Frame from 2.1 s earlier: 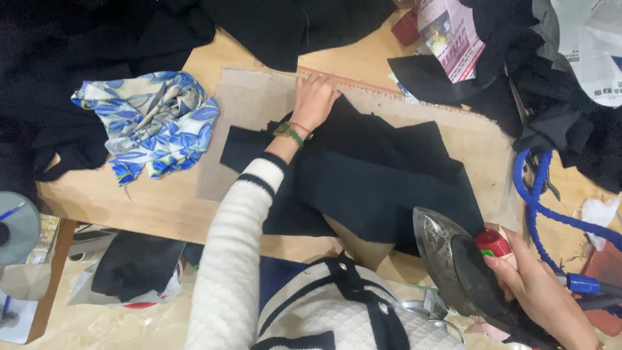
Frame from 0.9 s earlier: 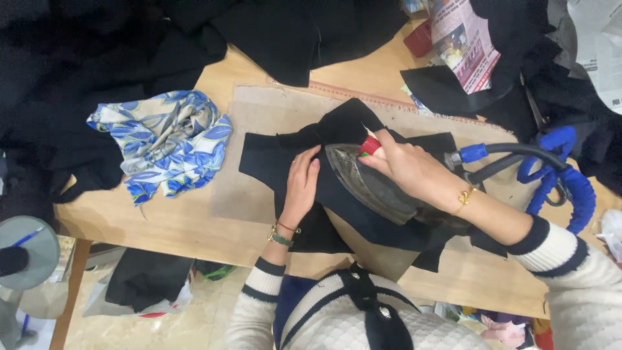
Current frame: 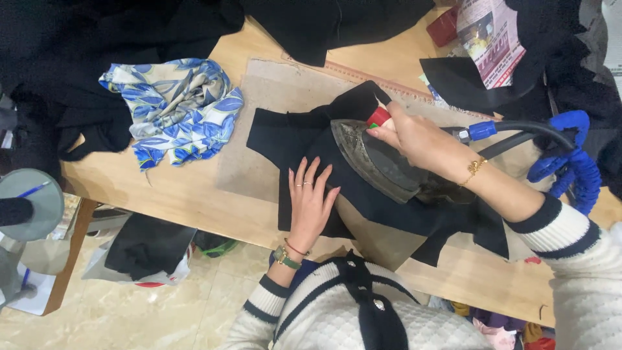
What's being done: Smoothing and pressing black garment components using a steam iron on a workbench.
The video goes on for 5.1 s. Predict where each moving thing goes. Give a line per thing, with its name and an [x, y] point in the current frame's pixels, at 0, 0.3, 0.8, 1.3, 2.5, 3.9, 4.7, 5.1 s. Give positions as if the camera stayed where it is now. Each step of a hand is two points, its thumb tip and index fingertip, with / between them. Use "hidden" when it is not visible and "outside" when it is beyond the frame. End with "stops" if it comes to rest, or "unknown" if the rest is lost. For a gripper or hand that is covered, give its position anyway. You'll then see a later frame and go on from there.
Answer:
steam iron with red-tipped handle: [389, 161] [389, 161] [389, 155] stops
left hand: [339, 187]/[332, 166] [339, 175]/[328, 156] [339, 179]/[327, 157] [366, 212]/[364, 185] [372, 239]/[381, 207] [383, 248]/[390, 225] [379, 229]/[380, 217] [378, 232]/[378, 223]
right hand: [374, 130]/[384, 119] [376, 132]/[388, 120] [383, 125]/[397, 123] stops

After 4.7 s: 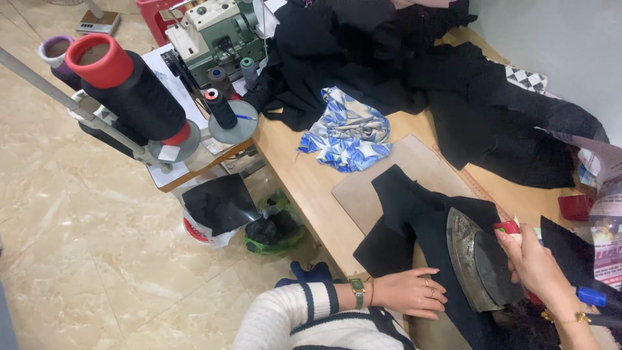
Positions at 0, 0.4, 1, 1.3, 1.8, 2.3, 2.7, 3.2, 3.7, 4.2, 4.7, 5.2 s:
steam iron with red-tipped handle: [484, 261] [483, 261] [484, 262] [483, 262] [483, 262] [483, 263] [483, 264] [485, 268] [487, 267] [496, 295] outside [492, 304]
left hand: [437, 319]/[441, 311] [435, 319]/[436, 314] [433, 324]/[433, 317] [435, 329]/[435, 320] [435, 329]/[436, 322] [435, 326]/[437, 320] [436, 311]/[443, 293] [441, 313]/[434, 310] [433, 260]/[436, 239] [436, 262]/[431, 236] [436, 256]/[444, 235] [422, 257]/[430, 237]
right hand: [499, 235]/[508, 244] [499, 234]/[508, 242] [500, 236]/[510, 244] [499, 236]/[509, 244] [498, 237]/[509, 246] [499, 237]/[510, 247] [500, 235]/[509, 247] [499, 239]/[496, 232] [497, 234]/[501, 238] [507, 274]/[511, 274] outside [492, 296]/[507, 279]

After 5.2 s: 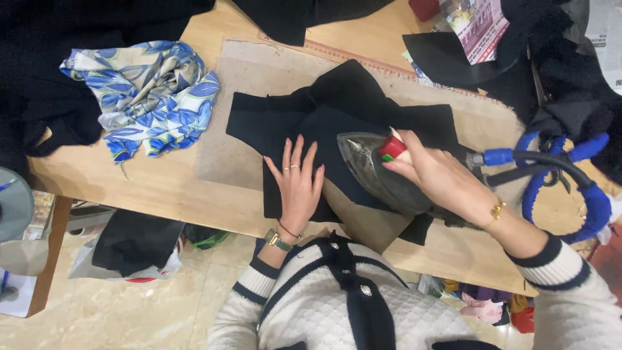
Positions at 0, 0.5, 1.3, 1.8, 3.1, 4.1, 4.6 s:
steam iron with red-tipped handle: [394, 175] [393, 174] [392, 149] [389, 153] [395, 158] [393, 159] [390, 175]
left hand: [323, 166]/[317, 143] [351, 194]/[350, 179] [352, 217]/[357, 199] [352, 216]/[357, 200] [352, 214]/[356, 192] [350, 214]/[353, 195] [352, 215]/[354, 199]
right hand: [389, 170]/[395, 139] [393, 162]/[399, 137] [399, 125]/[412, 122] [398, 130]/[411, 127] [403, 135]/[408, 134] [400, 140]/[405, 138] [384, 162]/[397, 149]

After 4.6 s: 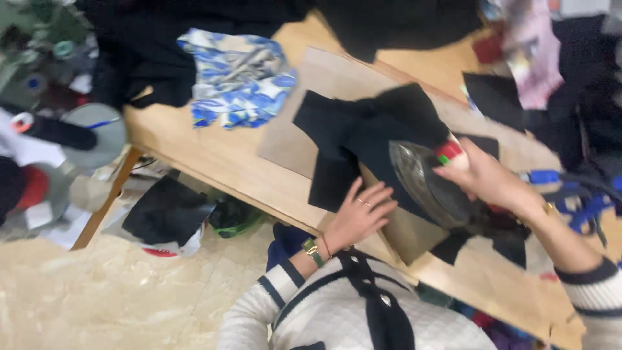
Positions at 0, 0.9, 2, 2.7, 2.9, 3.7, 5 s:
steam iron with red-tipped handle: [437, 185] [416, 203] [411, 184] stops
left hand: [389, 221]/[395, 205] [364, 204]/[361, 187] [366, 219]/[369, 214] [373, 242]/[380, 235] stops
right hand: [435, 171]/[448, 163] [417, 185]/[430, 173] [407, 162]/[427, 162] [407, 163]/[430, 160] [405, 163]/[428, 157] [403, 164]/[427, 163] [403, 164]/[425, 158]

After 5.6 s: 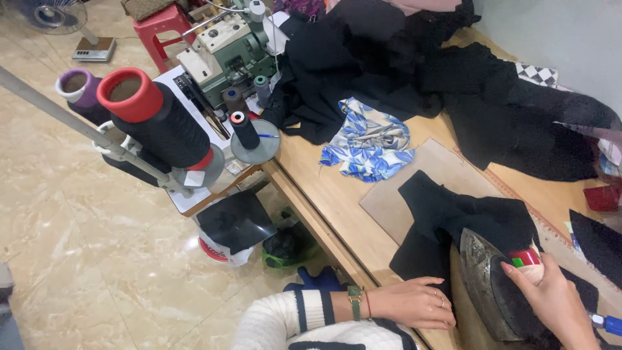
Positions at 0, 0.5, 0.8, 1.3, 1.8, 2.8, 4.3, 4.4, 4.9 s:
left hand: [446, 328]/[452, 325] [447, 328]/[454, 324] [449, 327]/[454, 323] [446, 327]/[450, 324] [447, 326]/[451, 321] [446, 324]/[449, 319] [462, 342]/[463, 336] [467, 343]/[468, 338] [470, 343]/[471, 337]

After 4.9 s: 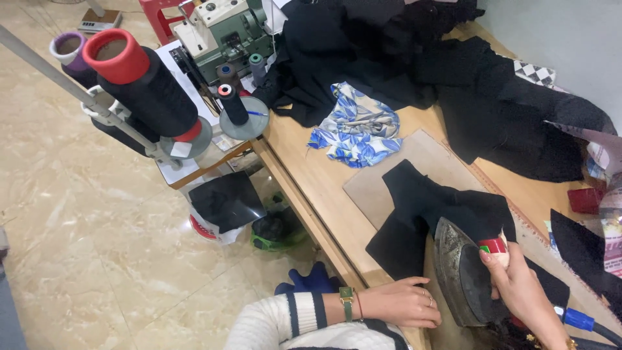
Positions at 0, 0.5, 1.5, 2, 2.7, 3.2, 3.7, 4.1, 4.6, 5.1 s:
steam iron with red-tipped handle: [472, 275] [471, 275] [473, 276] [471, 276] [467, 277] [476, 315] [477, 312] [473, 272] [474, 317] outside
black garment piece with dark navy panel: [451, 228] [451, 228] [451, 228] [451, 228] [451, 228] [451, 228] [451, 228] [451, 228] [462, 253] [470, 258]
left hand: [434, 327]/[437, 323] [434, 325]/[438, 321] [435, 325]/[436, 319] [433, 328]/[433, 323] [428, 325]/[431, 321] [403, 270]/[404, 251] [406, 258]/[407, 247] [401, 240]/[406, 238] [408, 226]/[409, 230] [415, 208]/[412, 216]
right hand: [484, 253]/[491, 259] [485, 253]/[492, 262] [486, 256]/[493, 264] [485, 256]/[493, 264] [479, 262]/[494, 271] [482, 306]/[498, 301] [479, 304]/[493, 298] [472, 253]/[486, 248] [472, 315]/[485, 308] outside

